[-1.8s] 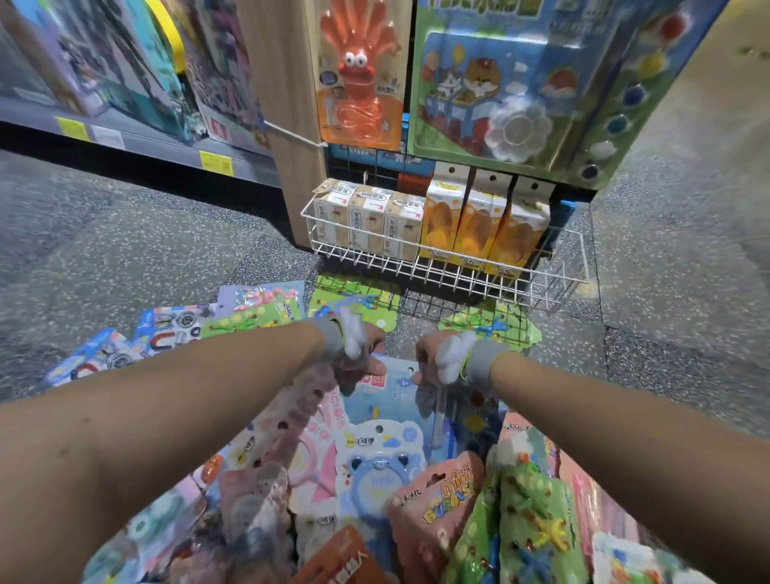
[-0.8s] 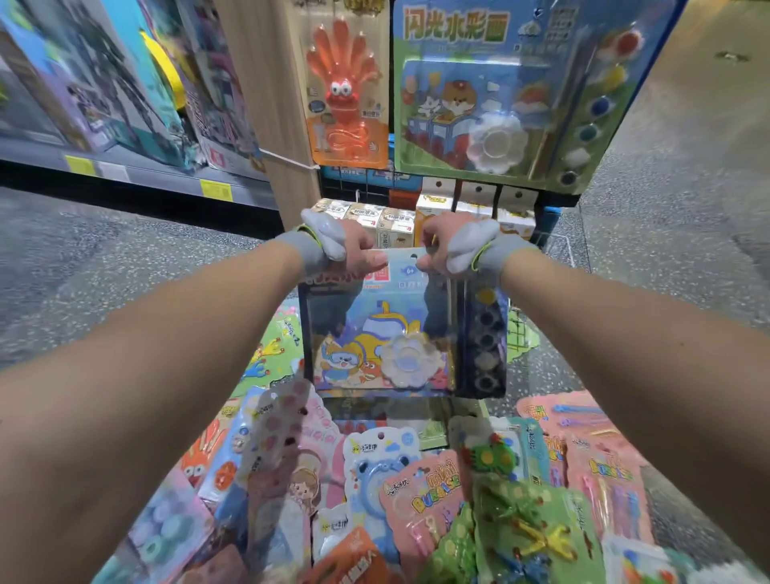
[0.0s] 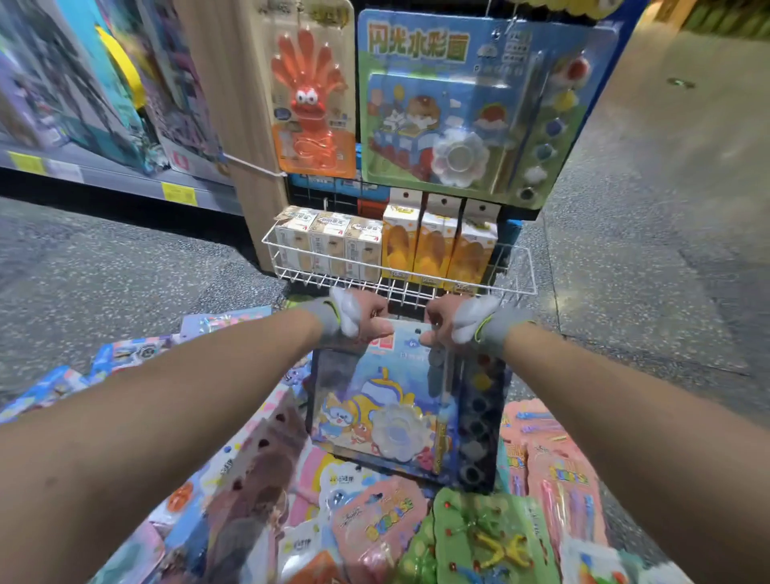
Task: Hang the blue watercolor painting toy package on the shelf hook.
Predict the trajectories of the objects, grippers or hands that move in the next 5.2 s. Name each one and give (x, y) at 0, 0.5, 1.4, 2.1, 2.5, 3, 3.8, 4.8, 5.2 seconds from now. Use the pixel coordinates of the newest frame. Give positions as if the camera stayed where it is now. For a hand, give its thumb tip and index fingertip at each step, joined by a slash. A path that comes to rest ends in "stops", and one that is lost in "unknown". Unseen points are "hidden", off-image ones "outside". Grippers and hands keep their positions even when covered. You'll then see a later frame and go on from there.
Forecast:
blue watercolor painting package: (407, 400) (403, 419) (405, 295) (462, 160) (468, 152) (464, 138) (457, 133) (471, 117) (471, 117)
left hand: (388, 325)/(376, 326) (389, 338)/(377, 342) (416, 196)/(374, 228) (483, 11)/(422, 49) (496, 1)/(426, 46) (482, 26)/(422, 52) (461, 16)/(433, 4) (396, 309)/(366, 319) (373, 358)/(369, 356)
right hand: (419, 330)/(431, 317) (423, 353)/(425, 336) (435, 206)/(452, 210) (519, 32)/(533, 42) (531, 18)/(547, 29) (532, 55)/(541, 39) (541, 51)/(553, 30) (436, 308)/(444, 315) (448, 358)/(458, 353)

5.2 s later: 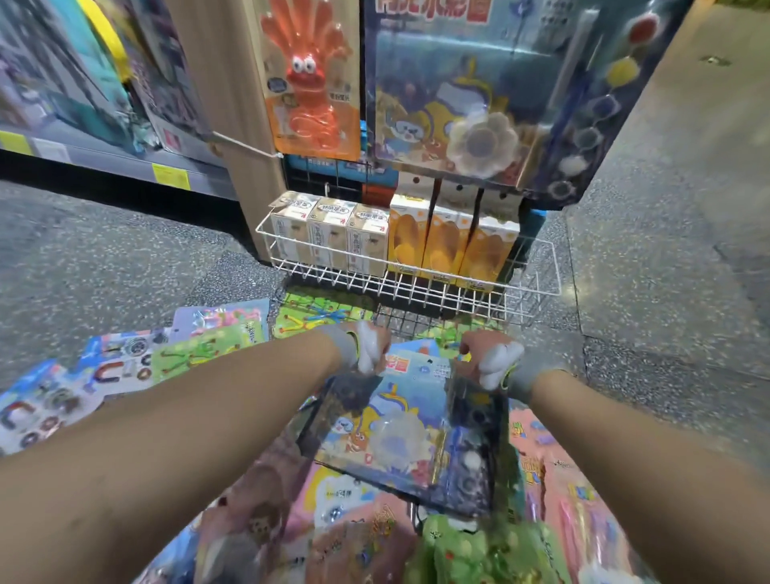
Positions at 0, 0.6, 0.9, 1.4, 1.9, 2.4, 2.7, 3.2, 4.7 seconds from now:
blue watercolor painting package: (409, 434) (410, 431) (408, 427) (411, 410) (419, 331) (440, 218) (482, 145) (508, 104) (498, 99)
left hand: (377, 360)/(373, 357) (401, 374)/(390, 364) (400, 349)/(386, 349) (403, 313)/(386, 321) (402, 245)/(384, 255) (453, 80)/(400, 121) outside/(455, 36) outside outside
right hand: (459, 363)/(470, 356) (448, 382)/(457, 363) (442, 390)/(455, 354) (443, 348)/(457, 332) (467, 253)/(468, 256) (509, 107)/(516, 123) outside/(582, 27) outside outside

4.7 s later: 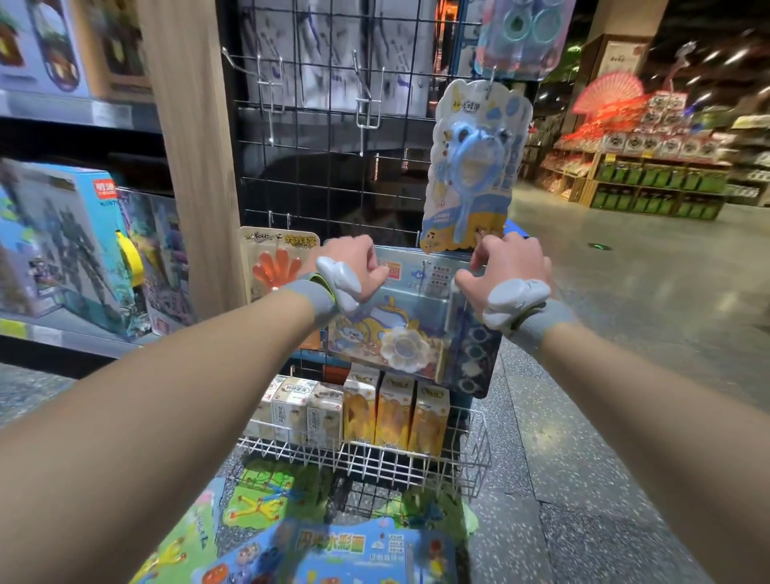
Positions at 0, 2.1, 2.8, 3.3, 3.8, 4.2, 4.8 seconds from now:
green and blue watercolor painting package: (373, 560) outside outside (352, 532) (380, 450) (401, 365) (416, 332)
left hand: (384, 264)/(368, 270) (302, 548)/(290, 541) (293, 494)/(289, 498) (332, 437)/(300, 410) (368, 365)/(346, 388) (396, 277)/(367, 301) (402, 245)/(381, 272)
right hand: (461, 267)/(474, 269) (401, 563)/(412, 544) (386, 520)/(411, 529) (381, 459)/(405, 479) (385, 381)/(416, 394) (419, 290)/(464, 305) (436, 257)/(474, 270)

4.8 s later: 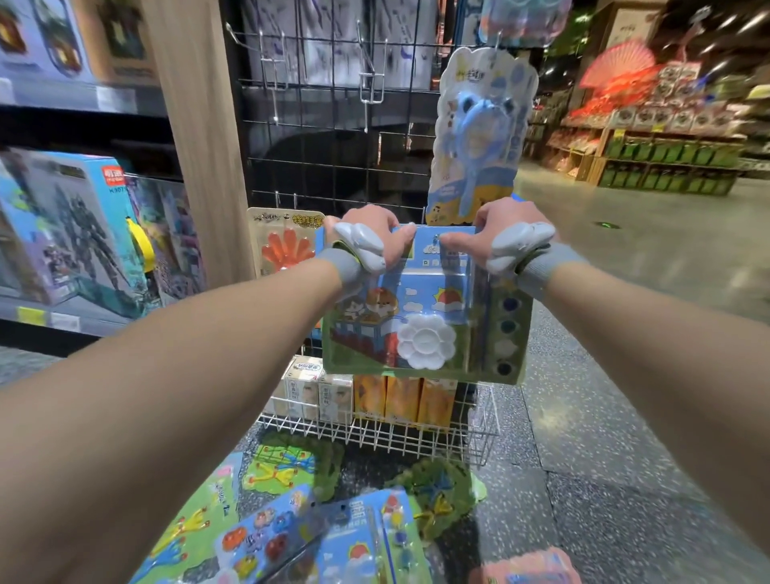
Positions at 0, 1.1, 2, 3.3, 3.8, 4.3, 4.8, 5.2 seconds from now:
green and blue watercolor painting package: (423, 307) (423, 300) (427, 286) stops
green and blue watercolor painting package: (359, 550) (359, 550) (359, 550) (344, 571) (339, 564) (330, 551) (368, 533) (342, 509)
blue card of small colorful toys: (267, 536) (267, 536) (267, 536) (286, 525) (232, 525) (215, 539) (193, 558) (193, 558)
left hand: (409, 220)/(388, 248) (408, 238)/(383, 220) (331, 425)/(304, 440) (262, 561)/(273, 503) (210, 556)/(216, 519) (228, 538)/(234, 522) (341, 458)/(330, 471) (351, 433)/(329, 448)
right hand: (442, 231)/(481, 244) (446, 243)/(472, 228) (375, 403)/(385, 417) (381, 549)/(410, 512) (368, 531)/(405, 485) (374, 519)/(401, 480) (395, 487)/(414, 434) (383, 435)/(407, 392)

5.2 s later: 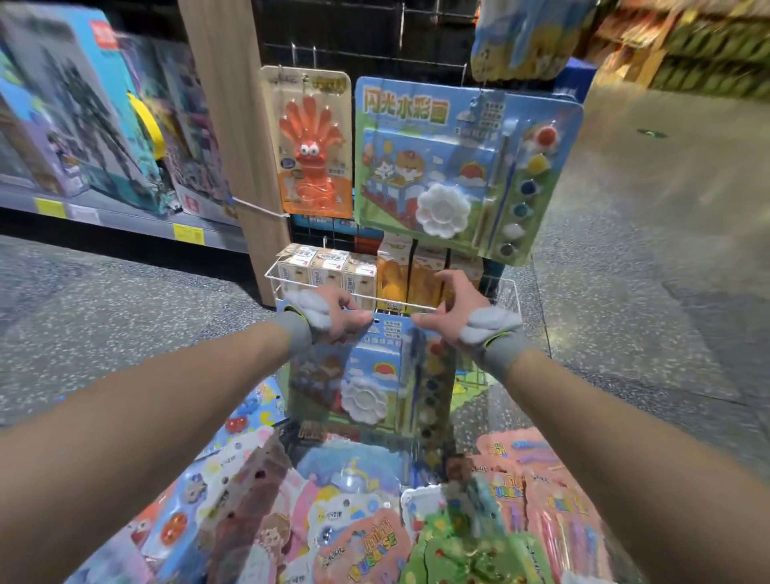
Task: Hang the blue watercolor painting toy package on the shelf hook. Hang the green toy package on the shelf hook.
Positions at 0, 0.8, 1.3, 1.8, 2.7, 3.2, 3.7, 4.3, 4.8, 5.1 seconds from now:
green and blue watercolor painting package: (371, 373) (420, 259) (444, 198) (455, 183) (458, 187) (454, 200) stops
green sticky climbing figures package: (481, 562) (481, 562) (481, 562) (481, 562) (481, 562) (481, 562) (481, 562) (481, 562) (481, 562) outside
left hand: (377, 313)/(356, 325) (434, 167)/(407, 190) (466, 85)/(426, 113) (471, 69)/(433, 100) (462, 80)/(433, 96) (440, 64)/(429, 95) (390, 293)/(375, 302) (347, 500)/(336, 507) (427, 522)/(421, 521) (451, 512)/(431, 564)
right hand: (410, 312)/(434, 275) (454, 189)/(465, 194) (488, 105)/(504, 112) (495, 88)/(515, 94) (499, 104)/(515, 96) (475, 91)/(492, 94) (397, 274)/(418, 292) (395, 472)/(409, 474) (426, 518)/(448, 518) (457, 549)/(474, 530)

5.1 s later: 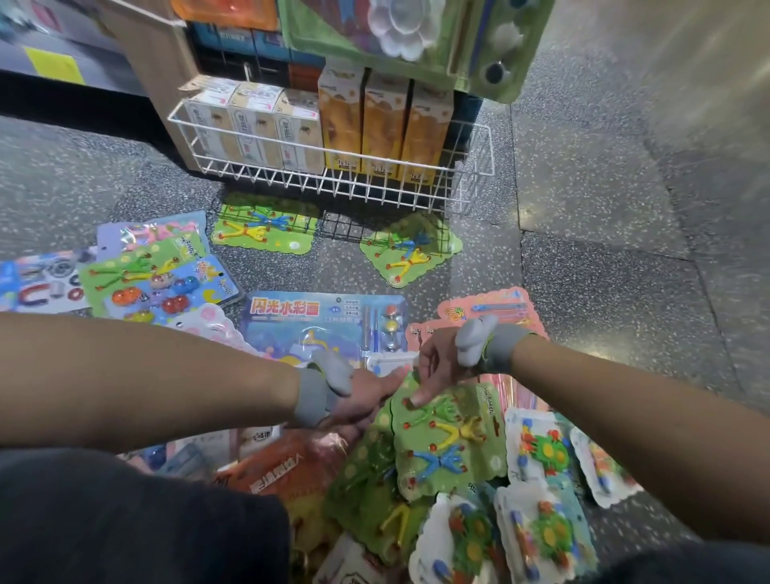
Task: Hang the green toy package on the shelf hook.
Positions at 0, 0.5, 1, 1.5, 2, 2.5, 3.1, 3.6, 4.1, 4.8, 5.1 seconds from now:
green sticky climbing figures package: (448, 436) (375, 432) (320, 303) hidden hidden hidden hidden hidden hidden hidden hidden
green sticky climbing figures package: (375, 488) (448, 411) (402, 295) (334, 148) hidden hidden hidden hidden hidden hidden hidden
left hand: (409, 370)/(388, 414) (381, 394)/(373, 386) (317, 315)/(329, 303) (236, 157)/(242, 153) unknown
right hand: (413, 400)/(430, 384) (378, 365)/(377, 353) (382, 279)/(398, 260) (248, 67)/(371, 124) unknown

